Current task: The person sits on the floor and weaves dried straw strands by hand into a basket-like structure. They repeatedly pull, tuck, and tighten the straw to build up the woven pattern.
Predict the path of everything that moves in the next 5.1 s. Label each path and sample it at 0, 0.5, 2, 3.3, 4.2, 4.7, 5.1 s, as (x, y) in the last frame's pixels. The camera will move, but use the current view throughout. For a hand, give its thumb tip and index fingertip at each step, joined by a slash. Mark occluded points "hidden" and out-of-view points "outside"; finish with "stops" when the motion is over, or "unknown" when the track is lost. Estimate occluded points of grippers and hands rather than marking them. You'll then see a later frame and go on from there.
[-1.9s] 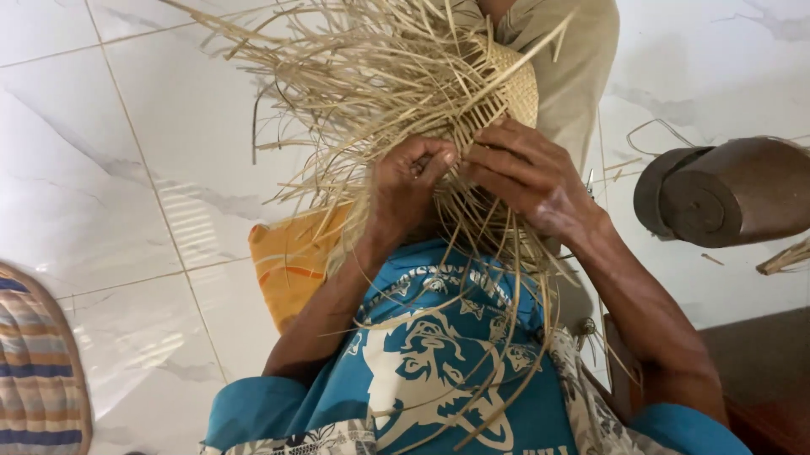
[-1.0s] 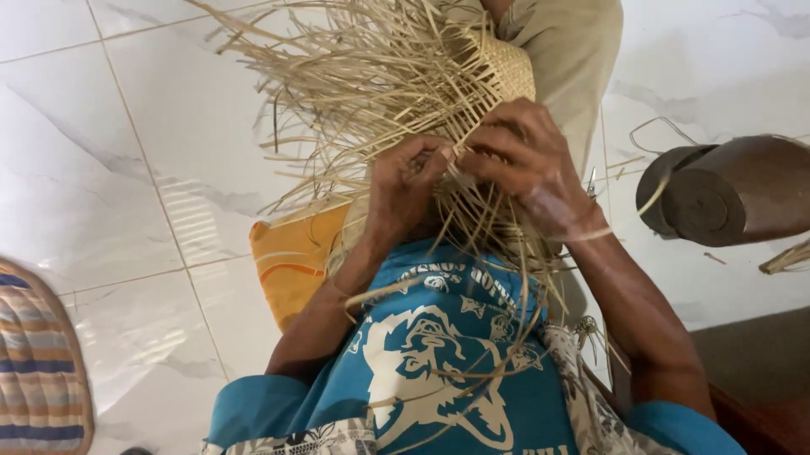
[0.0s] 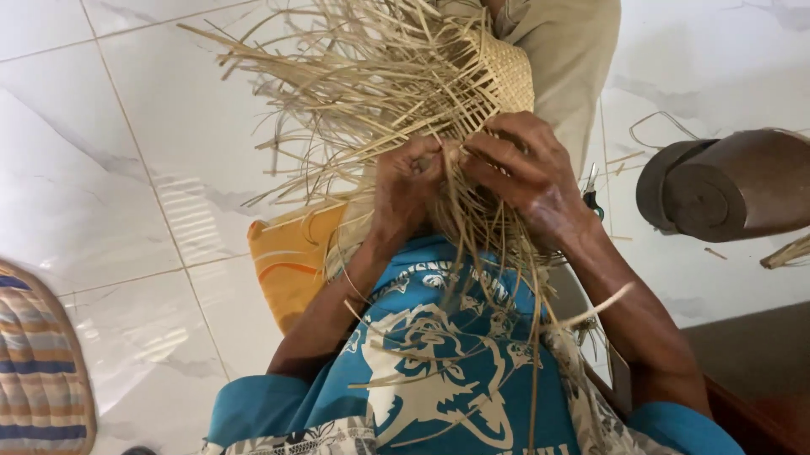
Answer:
left hand: (461, 148)/(454, 153) (452, 155)/(446, 164) (465, 160)/(465, 166) (483, 165)/(479, 174) (489, 160)/(482, 164) (473, 160)/(459, 174) (492, 147)/(473, 164)
right hand: (460, 168)/(463, 159) (467, 132)/(464, 122) (468, 168)/(469, 162) (482, 156)/(486, 158) (482, 147)/(483, 147) (495, 170)/(491, 162) (492, 183)/(496, 175)

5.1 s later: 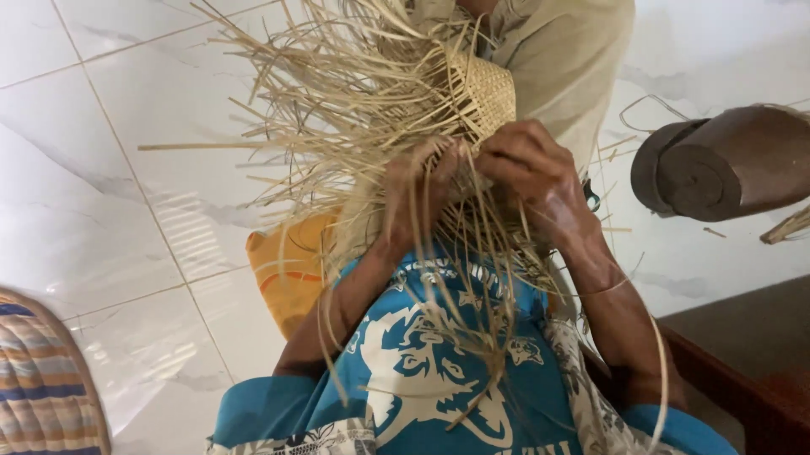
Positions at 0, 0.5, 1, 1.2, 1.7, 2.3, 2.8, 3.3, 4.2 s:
partly woven straw basket: (439, 101) (441, 100) (438, 97) (440, 102) (447, 102) (442, 101) (441, 107) (455, 113) (437, 106)
left hand: (472, 143)/(456, 161) (466, 166)/(456, 159) (453, 157)/(456, 142) (467, 144)/(467, 147) (478, 165)/(475, 150) (474, 144)/(465, 163) (465, 142)/(460, 155) (479, 119)/(481, 104) (425, 157)/(400, 150)
right hand: (474, 179)/(479, 170) (473, 145)/(477, 137) (474, 149)/(471, 148) (481, 165)/(479, 172) (491, 137)/(488, 126) (612, 251)/(616, 255) (490, 171)/(481, 172) (465, 193)/(460, 183) (457, 198)/(445, 207)

